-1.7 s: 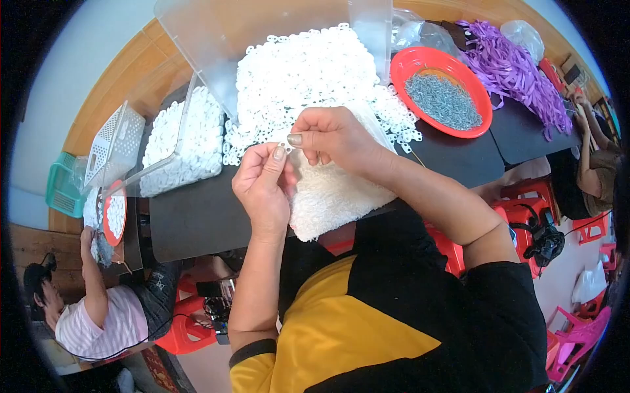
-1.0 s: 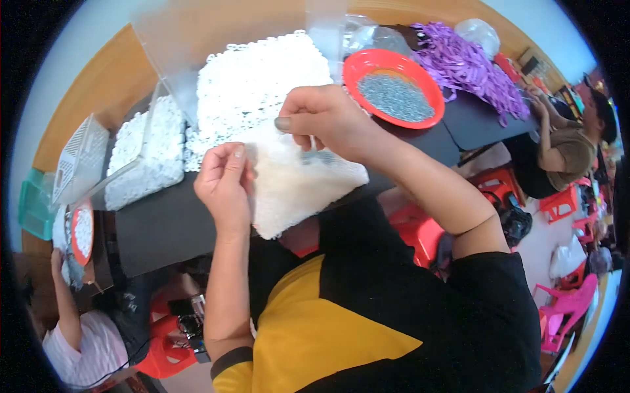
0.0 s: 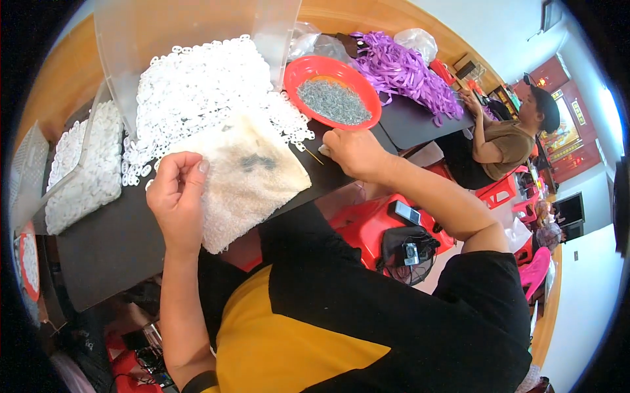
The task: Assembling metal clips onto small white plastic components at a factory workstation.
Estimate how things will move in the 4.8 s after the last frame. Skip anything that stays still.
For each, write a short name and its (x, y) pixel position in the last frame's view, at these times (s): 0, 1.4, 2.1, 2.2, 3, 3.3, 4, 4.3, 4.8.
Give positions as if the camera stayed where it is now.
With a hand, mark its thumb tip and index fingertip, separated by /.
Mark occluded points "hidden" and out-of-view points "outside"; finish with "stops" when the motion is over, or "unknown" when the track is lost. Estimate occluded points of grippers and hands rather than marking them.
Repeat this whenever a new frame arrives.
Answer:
white plastic component: (324, 150) (323, 145) (228, 170) (226, 169) (205, 174) (208, 175) (211, 179) (261, 160) (320, 142)
left hand: (201, 164)/(199, 162) (207, 165)/(204, 167) (227, 178)/(230, 177) (224, 178)/(228, 178) (199, 181)/(204, 182) (203, 182)/(205, 182) (210, 183)/(212, 183) (217, 185)/(214, 184) (216, 190)/(213, 186)
right hand: (325, 153)/(335, 147) (323, 140)/(330, 146) (238, 164)/(246, 170) (236, 165)/(244, 170) (213, 161)/(217, 173) (213, 170)/(217, 174) (216, 170)/(213, 168) (253, 163)/(257, 156) (322, 144)/(332, 139)

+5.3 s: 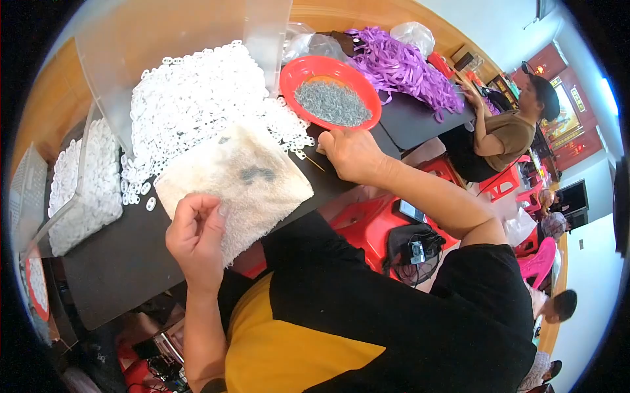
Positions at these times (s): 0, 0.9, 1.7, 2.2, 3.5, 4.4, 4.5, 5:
white plastic component: (321, 148) hidden (247, 214) (249, 217) (224, 224) hidden hidden hidden
left hand: (218, 208)/(215, 205) (221, 206)/(217, 203) (250, 220)/(241, 201) (256, 225)/(242, 214) (218, 227)/(203, 216) (233, 185)/(232, 179) (232, 185)/(230, 179) (233, 171)/(235, 175)
right hand: (327, 153)/(330, 145) (331, 155)/(328, 147) (251, 208)/(262, 211) (257, 198)/(261, 207) (266, 206)/(266, 212) (260, 148)/(263, 145) (263, 147)/(265, 143) (255, 157)/(255, 153)

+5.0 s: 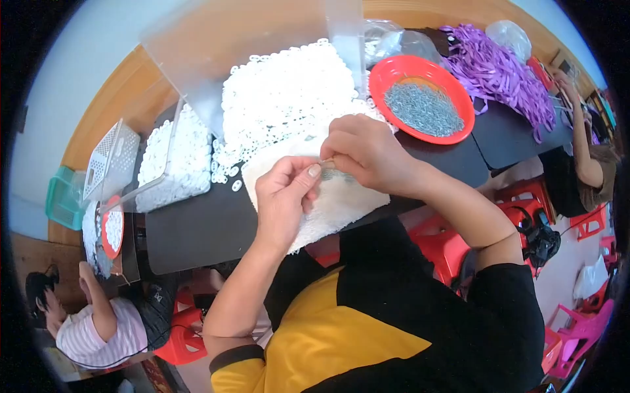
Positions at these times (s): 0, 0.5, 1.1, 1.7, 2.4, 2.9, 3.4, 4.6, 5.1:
left hand: (313, 169)/(315, 172) (282, 167)/(288, 170) (292, 125)/(293, 117) (281, 169)/(286, 169) (269, 166)/(274, 170) (284, 183)/(282, 178) (277, 170)/(281, 170) (274, 172)/(277, 173) (274, 175)/(278, 177)
right hand: (336, 158)/(336, 155) (303, 169)/(301, 161) (317, 124)/(317, 123) (301, 159)/(301, 155) (289, 157)/(286, 153) (297, 153)/(300, 150) (293, 164)/(292, 161) (294, 166)/(293, 163) (284, 174)/(287, 171)

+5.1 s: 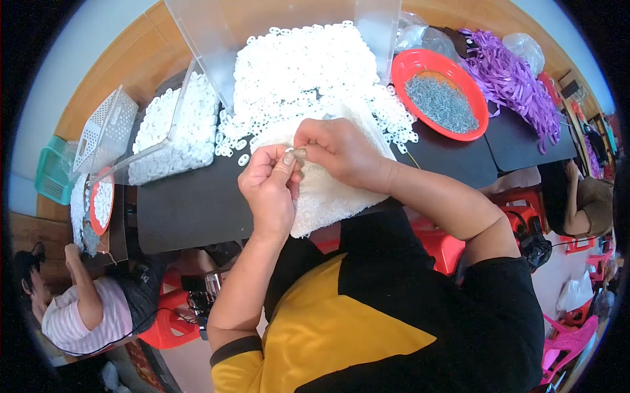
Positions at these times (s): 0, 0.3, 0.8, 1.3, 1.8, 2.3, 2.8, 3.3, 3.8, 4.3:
white plastic cover piece: hidden hidden hidden hidden hidden hidden (323, 113) (298, 138) stops
right hand: (301, 151)/(304, 148) (305, 148)/(305, 144) (312, 156)/(307, 147) (321, 87)/(322, 89) (308, 89)/(310, 82) (338, 90)/(335, 89) (325, 104)/(323, 107) (304, 135)/(297, 136) (306, 134)/(299, 134) (308, 132)/(301, 132)

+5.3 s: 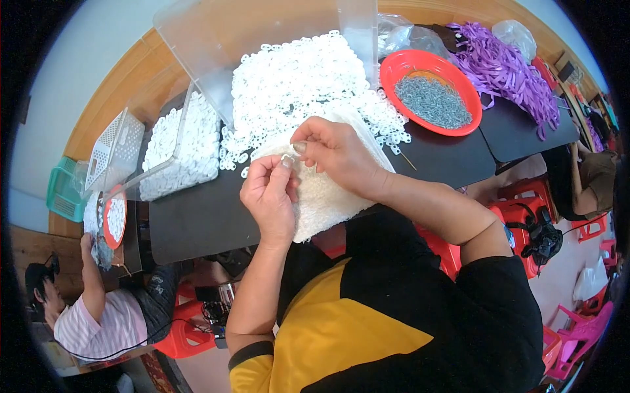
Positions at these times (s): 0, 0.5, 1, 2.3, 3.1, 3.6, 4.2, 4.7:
white plastic component: (287, 158) (288, 154) (289, 155) (290, 158) (292, 171) (294, 174) stops
white plastic cover piece: (294, 151) (291, 153) (291, 154) (290, 157) (292, 169) (294, 173) stops
left hand: (282, 160)/(287, 163) (280, 159)/(285, 160) (283, 159)/(286, 160) (292, 165)/(287, 153) (298, 175)/(286, 158) (302, 179)/(288, 163) stops
right hand: (302, 147)/(299, 144) (297, 146)/(292, 149) (300, 149)/(296, 153) (294, 147)/(299, 160) (292, 155)/(301, 173) (294, 163)/(307, 177) stops

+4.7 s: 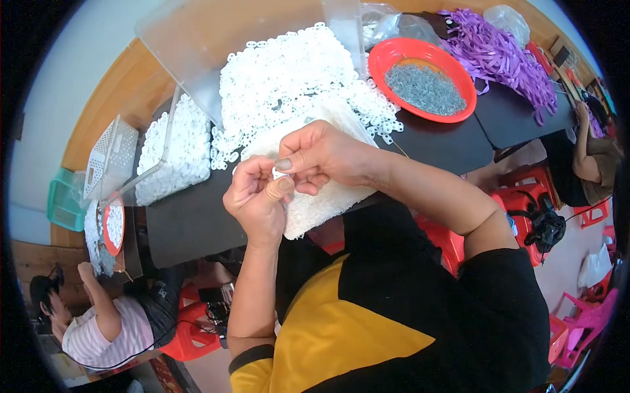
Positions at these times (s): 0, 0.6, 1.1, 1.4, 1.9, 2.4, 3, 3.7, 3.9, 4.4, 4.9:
left hand: (288, 176)/(273, 164) (273, 170)/(254, 163) (117, 111)/(100, 108) (256, 39)/(258, 40) (270, 115)/(271, 111) (301, 124)/(298, 116) (295, 132)/(292, 130) (294, 154)/(290, 155) (295, 156)/(289, 155) (289, 158)/(286, 155) (287, 163)/(286, 164)
right hand: (280, 163)/(294, 176) (277, 149)/(284, 165) (259, 170)/(258, 154) (225, 341)/(195, 322) (301, 91)/(300, 69) (318, 104)/(316, 102) (321, 118)/(315, 116) (301, 148)/(299, 142) (302, 145)/(301, 139) (307, 147)/(301, 143) (303, 156)/(300, 150)

